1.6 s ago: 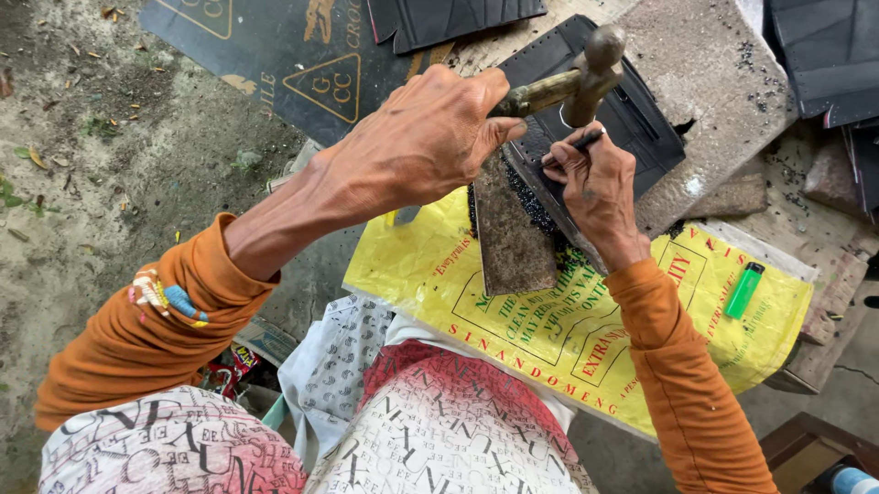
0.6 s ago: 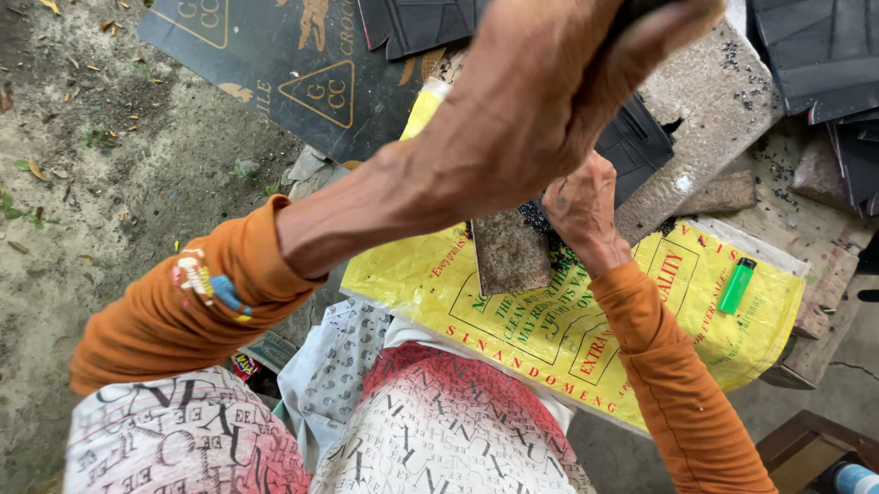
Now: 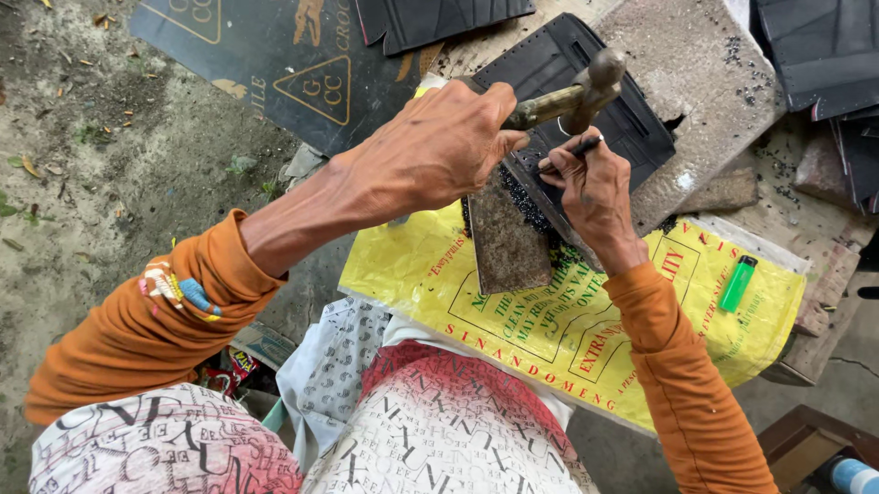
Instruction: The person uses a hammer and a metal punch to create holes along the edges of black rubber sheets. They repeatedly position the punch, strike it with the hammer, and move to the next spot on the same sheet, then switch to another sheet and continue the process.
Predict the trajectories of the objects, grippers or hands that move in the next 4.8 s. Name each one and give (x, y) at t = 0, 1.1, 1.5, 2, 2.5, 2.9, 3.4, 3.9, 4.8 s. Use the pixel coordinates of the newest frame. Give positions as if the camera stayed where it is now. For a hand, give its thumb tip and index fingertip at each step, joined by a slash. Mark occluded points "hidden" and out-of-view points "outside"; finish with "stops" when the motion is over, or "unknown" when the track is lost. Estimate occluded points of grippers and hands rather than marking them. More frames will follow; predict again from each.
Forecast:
ball-peen hammer: (560, 103) (698, 21) (518, 122) (487, 124) (519, 67) (586, 23) (539, 101) (569, 75) (496, 127)
metal hole punch: (575, 150) (588, 155) (592, 157) (573, 146) (564, 139) (551, 138) (566, 137) (555, 141) (638, 156)
black rubber sheet: (591, 110) (591, 110) (580, 107) (559, 88) stops
left hand: (528, 139)/(483, 125) (632, 104)/(607, 31) (483, 156)/(448, 146) (460, 153)/(436, 142) (483, 112)/(450, 99) (559, 90)/(542, 56) (502, 140)/(460, 125) (524, 121)/(488, 105) (464, 158)/(443, 146)
right hand: (560, 147)/(561, 158) (558, 153)/(554, 154) (581, 140)/(577, 152) (561, 137)/(561, 151) (555, 134)/(554, 146) (540, 132)/(541, 135) (546, 131)/(548, 136) (537, 136)/(544, 148) (639, 145)/(630, 156)

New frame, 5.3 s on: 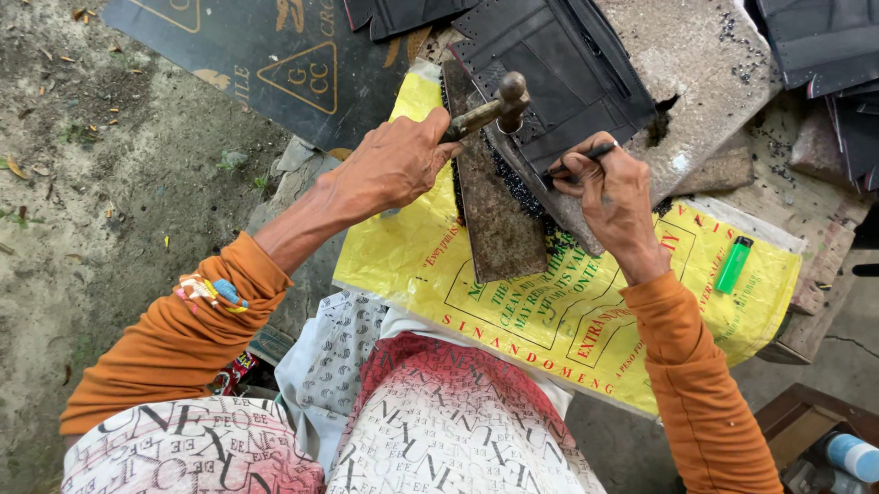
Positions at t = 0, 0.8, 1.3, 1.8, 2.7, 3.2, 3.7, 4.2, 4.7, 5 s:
ball-peen hammer: (482, 115) (499, 113) (677, 72) (717, 6) (508, 126) (510, 126) (593, 94) (584, 101) (533, 105) (495, 116)
metal hole punch: (580, 161) (574, 159) (578, 154) (576, 153) (574, 151) (573, 153) (561, 154) (560, 157) (565, 143) (587, 143)
left hand: (455, 150)/(431, 136) (473, 141)/(451, 134) (603, 135)/(562, 111) (655, 97)/(628, 66) (480, 156)/(452, 149) (478, 157)/(452, 149) (542, 150)/(508, 138) (558, 132)/(524, 121) (497, 147)/(461, 140) (473, 143)/(443, 135)
right hand: (573, 153)/(570, 167) (562, 151)/(563, 165) (558, 153)/(560, 164) (558, 154)/(560, 159) (563, 146)/(562, 159) (560, 147)/(561, 162) (551, 150)/(557, 158) (544, 149)/(554, 158) (548, 151)/(560, 157) (571, 135)/(569, 151)

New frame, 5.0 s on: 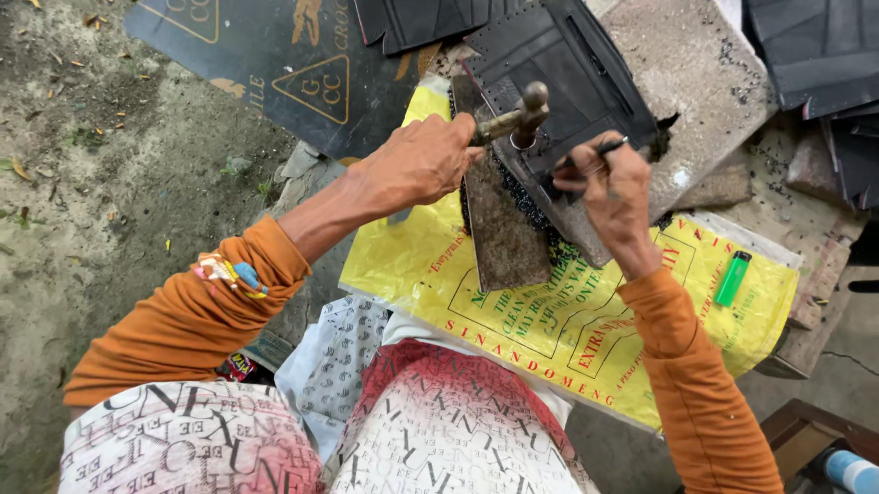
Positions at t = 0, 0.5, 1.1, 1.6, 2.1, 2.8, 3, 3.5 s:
ball-peen hammer: (504, 123) (502, 122) (502, 120) (580, 109) (590, 73) (495, 118) stops
metal hole punch: (593, 152) (575, 150) (573, 150) (565, 149) (557, 144) (580, 140) (571, 140) (569, 140)
black rubber sheet: (563, 91) (559, 74) stops
left hand: (482, 149)/(453, 141) (480, 152)/(449, 147) (478, 154)/(449, 145) (541, 149)/(507, 135) (550, 120)/(512, 114) (481, 144)/(449, 142) stops
right hand: (578, 144)/(575, 160) (565, 143)/(565, 158) (559, 144)/(558, 157) (552, 144)/(554, 152) (541, 144)/(552, 147) (558, 134)/(567, 150) (569, 132)/(568, 144) (560, 135)/(560, 146)

